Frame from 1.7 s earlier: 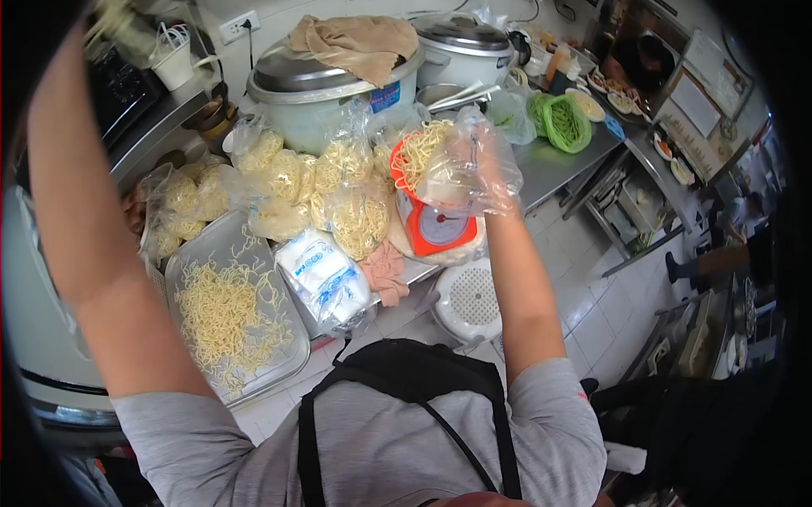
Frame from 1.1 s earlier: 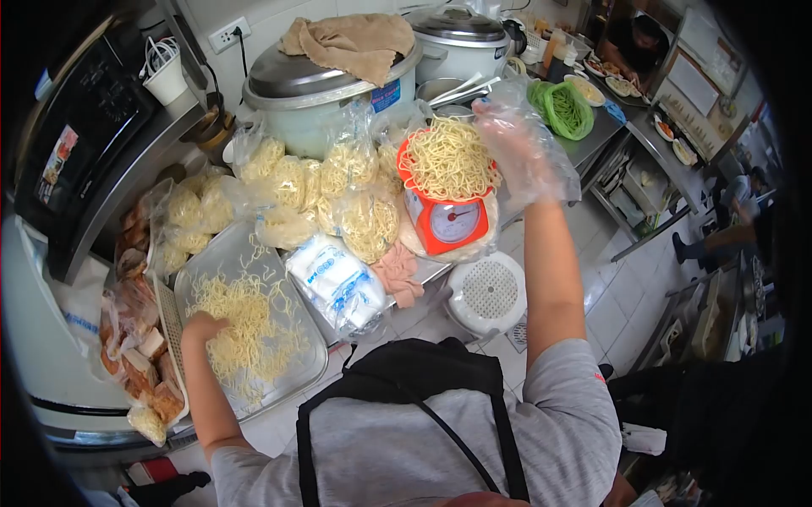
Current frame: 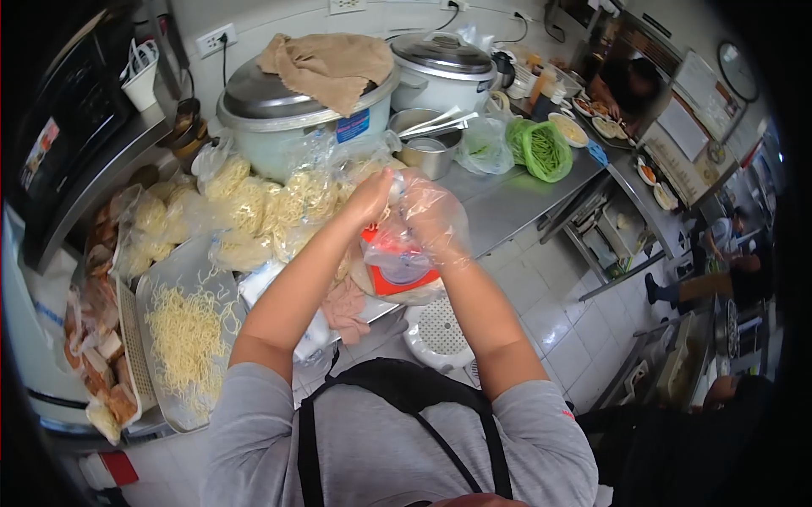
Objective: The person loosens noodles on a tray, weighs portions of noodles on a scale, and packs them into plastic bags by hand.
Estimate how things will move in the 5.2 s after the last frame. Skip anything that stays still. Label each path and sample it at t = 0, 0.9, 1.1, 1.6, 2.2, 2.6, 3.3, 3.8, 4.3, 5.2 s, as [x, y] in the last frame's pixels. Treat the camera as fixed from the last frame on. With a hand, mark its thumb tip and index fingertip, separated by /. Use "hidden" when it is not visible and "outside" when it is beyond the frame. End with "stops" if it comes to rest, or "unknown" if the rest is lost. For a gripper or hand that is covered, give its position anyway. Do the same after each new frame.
clear plastic bag: [425, 222] [393, 193] [391, 201] [383, 185] [384, 182] [345, 181] [237, 273] [241, 273] [239, 273] [270, 253]
portion of yellow noodles: [387, 215] [376, 218] [386, 219] [386, 176] [382, 175] [342, 159] [236, 280] [239, 277] [238, 276] [273, 263]
left hand: [387, 165]/[391, 181] [378, 168]/[371, 166] [373, 178]/[369, 178] [364, 232]/[359, 225] [386, 216]/[388, 206] [353, 236]/[363, 215] [219, 286]/[214, 264] [221, 290]/[218, 267] [208, 293]/[211, 277] [259, 236]/[260, 238]
right hand: [407, 194]/[406, 180] [391, 219]/[393, 199] [399, 221]/[401, 199] [394, 176]/[411, 135] [398, 212]/[404, 212] [337, 167]/[333, 165] [230, 241]/[252, 238] [265, 219]/[276, 211] [383, 197]/[379, 193] [343, 309]/[346, 297]

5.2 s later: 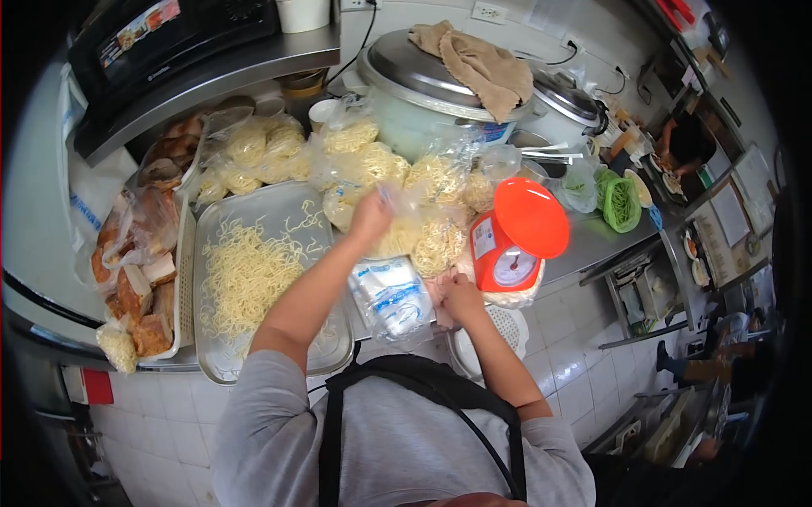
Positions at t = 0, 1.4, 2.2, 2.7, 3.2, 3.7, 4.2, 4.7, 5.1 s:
clear plastic bag: [397, 222] [410, 154] [410, 154] [377, 150] [460, 183] [454, 197] [460, 189] [457, 205] [457, 205]
portion of yellow noodles: [397, 233] [408, 158] [408, 158] [390, 159] [455, 199] [458, 204] [462, 195] [456, 211] [456, 211]
white and blue pack of plastic bags: [391, 297] [392, 270] [393, 292] [406, 283] [406, 283] [406, 283] [406, 283] [393, 274] [382, 268]
left hand: [393, 202]/[391, 204] [399, 297]/[400, 283] [413, 258]/[388, 221] [350, 136]/[354, 138] [442, 156]/[441, 152] [435, 180]/[431, 179] [397, 167]/[394, 168] [412, 312]/[408, 291] [405, 304]/[407, 292]
right hand: [444, 295]/[448, 284] [407, 327]/[406, 327] [411, 332]/[415, 326] [449, 264]/[448, 251] [435, 228]/[472, 196] [452, 224]/[460, 216] [451, 229]/[464, 205] [446, 305]/[450, 301] [409, 315]/[410, 307]

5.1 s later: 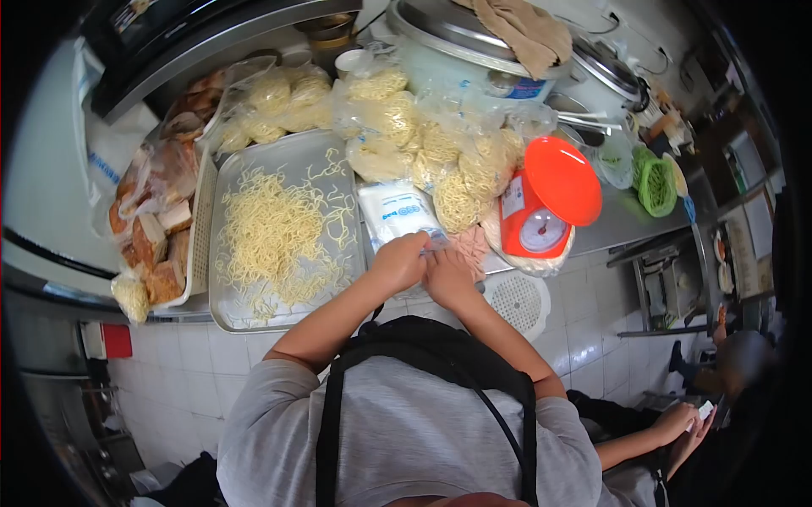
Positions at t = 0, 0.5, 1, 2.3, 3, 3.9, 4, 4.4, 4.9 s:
clear plastic bag: hidden hidden [455, 245] [377, 244] [510, 337] [414, 312] [372, 303] [292, 254] [283, 263]
left hand: [423, 257]/[426, 246] [417, 269]/[424, 249] [397, 252]/[399, 219] [374, 255]/[374, 252] [494, 317]/[485, 306] [428, 401]/[445, 391] [384, 393]/[404, 385] [242, 247]/[238, 238] [239, 202]/[235, 194]
right hand: [427, 270]/[429, 263] [426, 272]/[429, 266] [558, 185]/[554, 185] [381, 269]/[406, 277] [551, 354]/[554, 336] [377, 283]/[395, 248] [331, 271]/[352, 233] [270, 252]/[280, 215] [266, 260]/[261, 247]

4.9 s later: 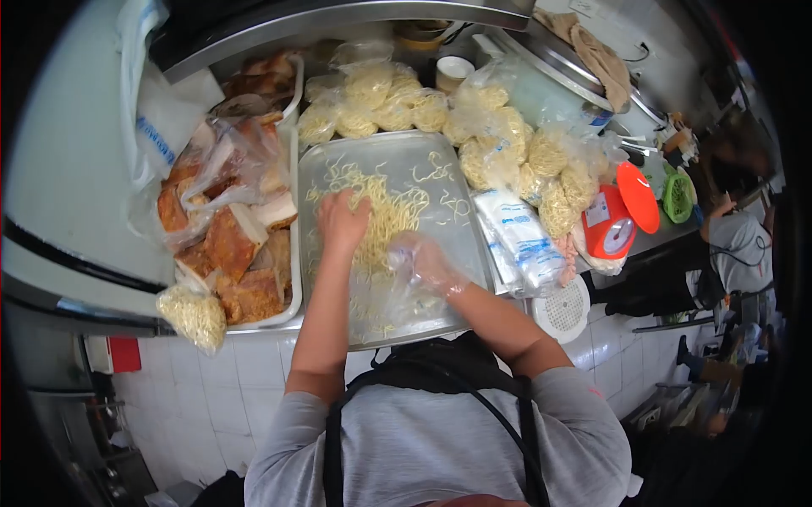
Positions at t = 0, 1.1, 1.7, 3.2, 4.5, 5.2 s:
clear plastic bag: [419, 269] [468, 220] [568, 117] [671, 211] [702, 227] [500, 305]
portion of yellow noodles: [378, 222] [386, 204] [472, 73] [637, 195] stops
left hand: [366, 199]/[348, 190] [358, 221]/[402, 190] [388, 251]/[388, 254] [531, 239]/[531, 221] [477, 164]/[468, 167] [398, 240]/[383, 257]
right hand: [397, 265]/[390, 251] [414, 211]/[412, 168] [531, 87]/[526, 84] [658, 204]/[654, 183] [691, 210]/[695, 176] [486, 313]/[483, 302]

